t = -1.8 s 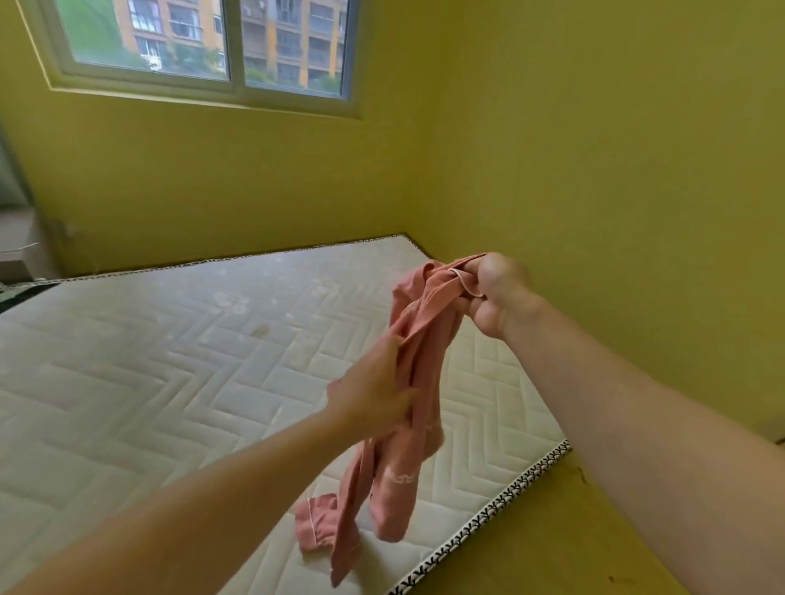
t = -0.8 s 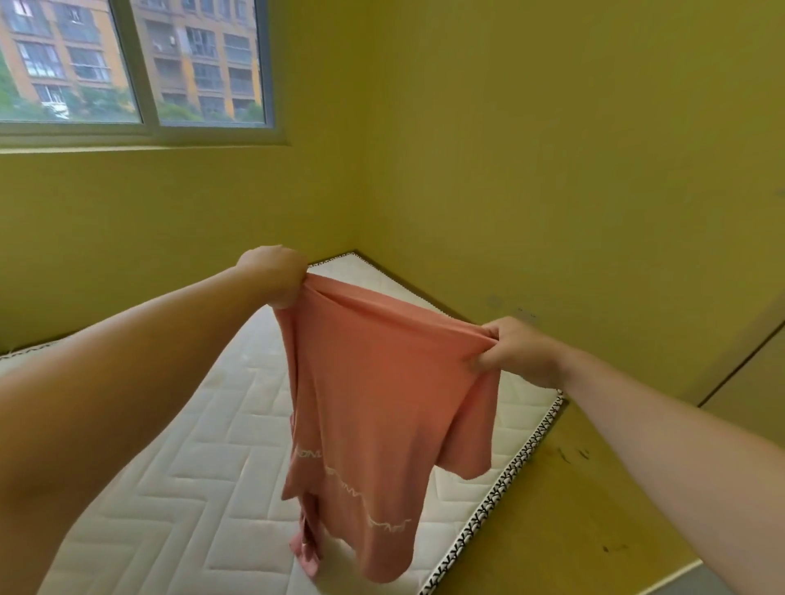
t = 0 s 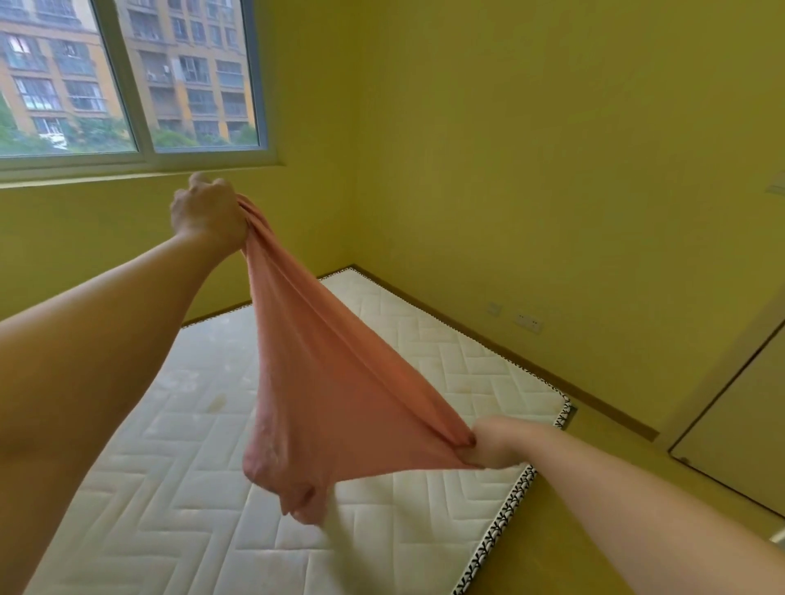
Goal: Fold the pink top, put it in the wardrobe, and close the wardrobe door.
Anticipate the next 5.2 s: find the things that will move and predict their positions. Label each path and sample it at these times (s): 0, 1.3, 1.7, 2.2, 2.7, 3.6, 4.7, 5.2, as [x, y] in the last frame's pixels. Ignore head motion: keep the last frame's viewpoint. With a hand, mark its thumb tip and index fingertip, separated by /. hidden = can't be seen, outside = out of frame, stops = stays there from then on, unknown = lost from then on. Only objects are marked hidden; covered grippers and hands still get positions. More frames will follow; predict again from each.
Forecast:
pink pajama top: [331, 393] [454, 401] [484, 262] [458, 292] [422, 407] [410, 444] [411, 446] [418, 438]
left hand: [227, 210]/[215, 202] [384, 339]/[373, 339] [393, 220]/[390, 217] [375, 296]/[378, 293] [334, 456]/[337, 451] [341, 541]/[349, 519] [372, 526]/[378, 524] [406, 517]/[394, 508]
right hand: [458, 456]/[476, 464] [533, 377]/[543, 379] [568, 238]/[562, 234] [521, 322]/[521, 320] [480, 484]/[469, 477] [453, 581]/[446, 553] [415, 534]/[407, 525] [462, 506]/[461, 504]

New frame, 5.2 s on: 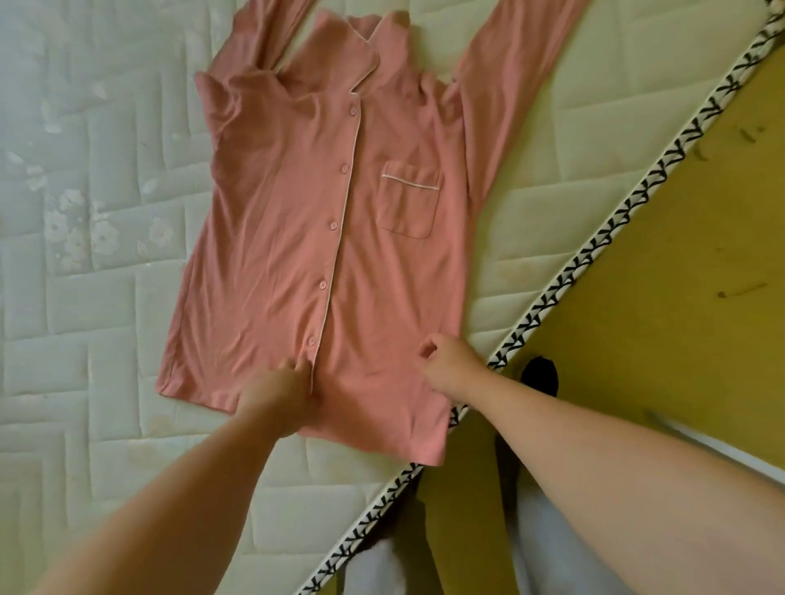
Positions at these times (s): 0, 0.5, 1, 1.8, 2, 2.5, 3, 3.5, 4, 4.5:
pink pajama top: [334, 233] [356, 181] [359, 167] [436, 135] [478, 115] [574, 98] outside [425, 164] [349, 197] [355, 200]
left hand: [317, 388]/[304, 363] [491, 138]/[485, 133] [506, 112]/[489, 99] [582, 148]/[581, 102] [607, 156]/[605, 109] [619, 221]/[638, 141] outside [426, 94]/[437, 83] [274, 157]/[265, 127] [241, 147]/[226, 144]
right hand: [418, 360]/[418, 357] [561, 158]/[555, 155] outside outside outside outside outside [568, 95]/[560, 58] [437, 140]/[422, 127] [472, 117]/[466, 111]

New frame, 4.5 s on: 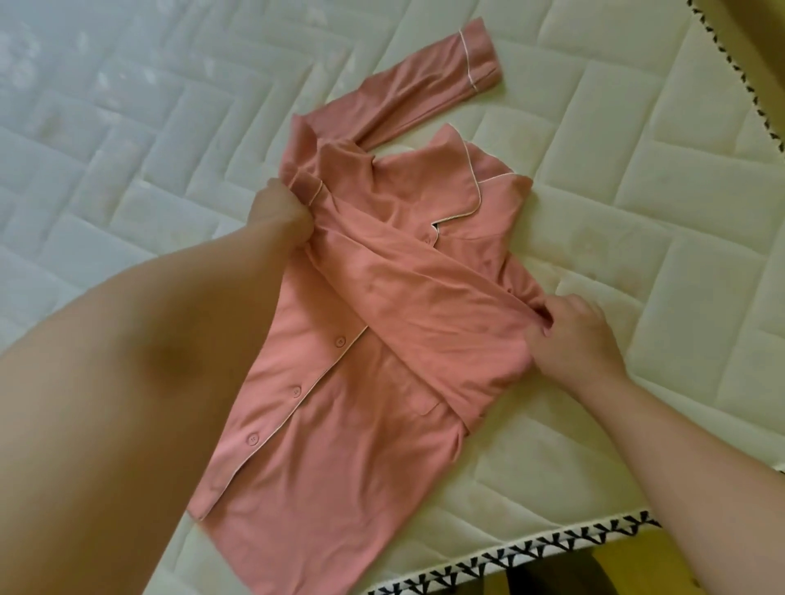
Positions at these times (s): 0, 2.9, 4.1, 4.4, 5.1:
pink pajama top: [374, 331] [345, 320] [374, 337] [365, 339] [376, 317]
left hand: [297, 213]/[287, 199] [314, 146]/[331, 128] [251, 218]/[256, 203] [277, 191]/[268, 185] [313, 125]/[312, 127]
right hand: [536, 329]/[535, 311] [385, 305]/[375, 254] [496, 422]/[479, 397] [465, 375]/[467, 373] [563, 331]/[562, 355]

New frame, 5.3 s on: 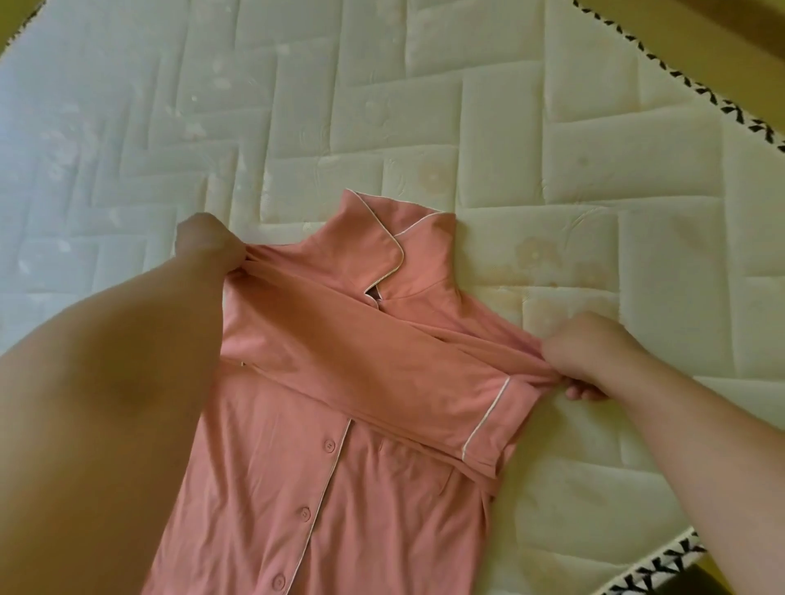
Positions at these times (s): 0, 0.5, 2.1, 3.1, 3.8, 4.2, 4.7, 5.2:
pink pajama top: [350, 411] [351, 417] [332, 452] hidden hidden hidden [358, 443] [372, 438]
left hand: [219, 256]/[221, 258] [267, 286]/[296, 246] [206, 434]/[215, 422] unknown
right hand: [554, 355]/[561, 382] [451, 373]/[492, 303] [384, 530]/[381, 522] unknown

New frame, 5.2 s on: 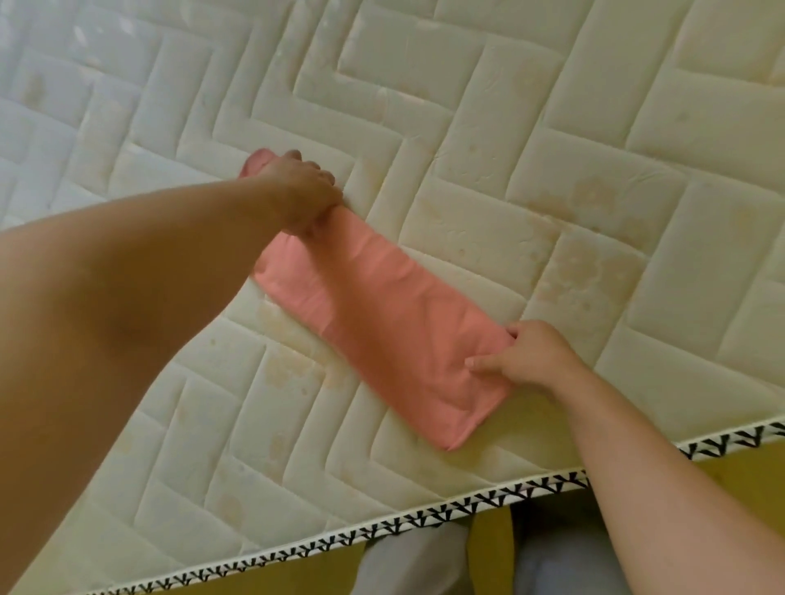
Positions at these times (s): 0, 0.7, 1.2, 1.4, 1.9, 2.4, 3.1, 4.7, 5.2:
pink pajama top: [380, 307] [396, 303] [558, 335] [517, 339] [441, 345] [443, 343] hidden hidden hidden
left hand: [313, 216]/[326, 203] [390, 270]/[381, 229] [533, 301]/[509, 267] unknown
right hand: [463, 367]/[488, 353] [514, 353]/[503, 372] [661, 318]/[674, 359] unknown

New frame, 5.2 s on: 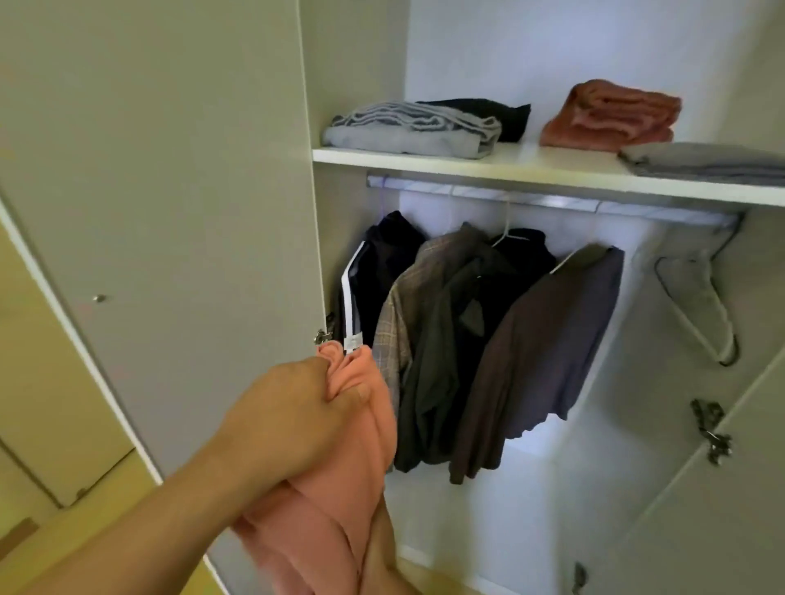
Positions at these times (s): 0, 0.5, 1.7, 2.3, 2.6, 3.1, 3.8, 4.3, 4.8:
pink pajama top: [337, 478] [488, 401] [770, 100] [762, 102] [760, 153] [752, 169] [767, 153] stops
purple top on a hanger: [546, 356] [546, 356] [546, 356] [546, 356] [546, 356] [546, 356] [554, 316] [546, 330] [571, 342]
dark green jacket on a hanger: [460, 350] [460, 350] [460, 350] [460, 350] [460, 350] [457, 351] [453, 353] [461, 358] [483, 376]
left hand: [364, 375]/[326, 393] [512, 353]/[495, 327] [697, 59]/[708, 37] [695, 99]/[712, 88] [748, 51]/[726, 66] [739, 122]/[723, 122] [490, 270]/[476, 258] [480, 278]/[467, 268] [512, 297]/[509, 287]

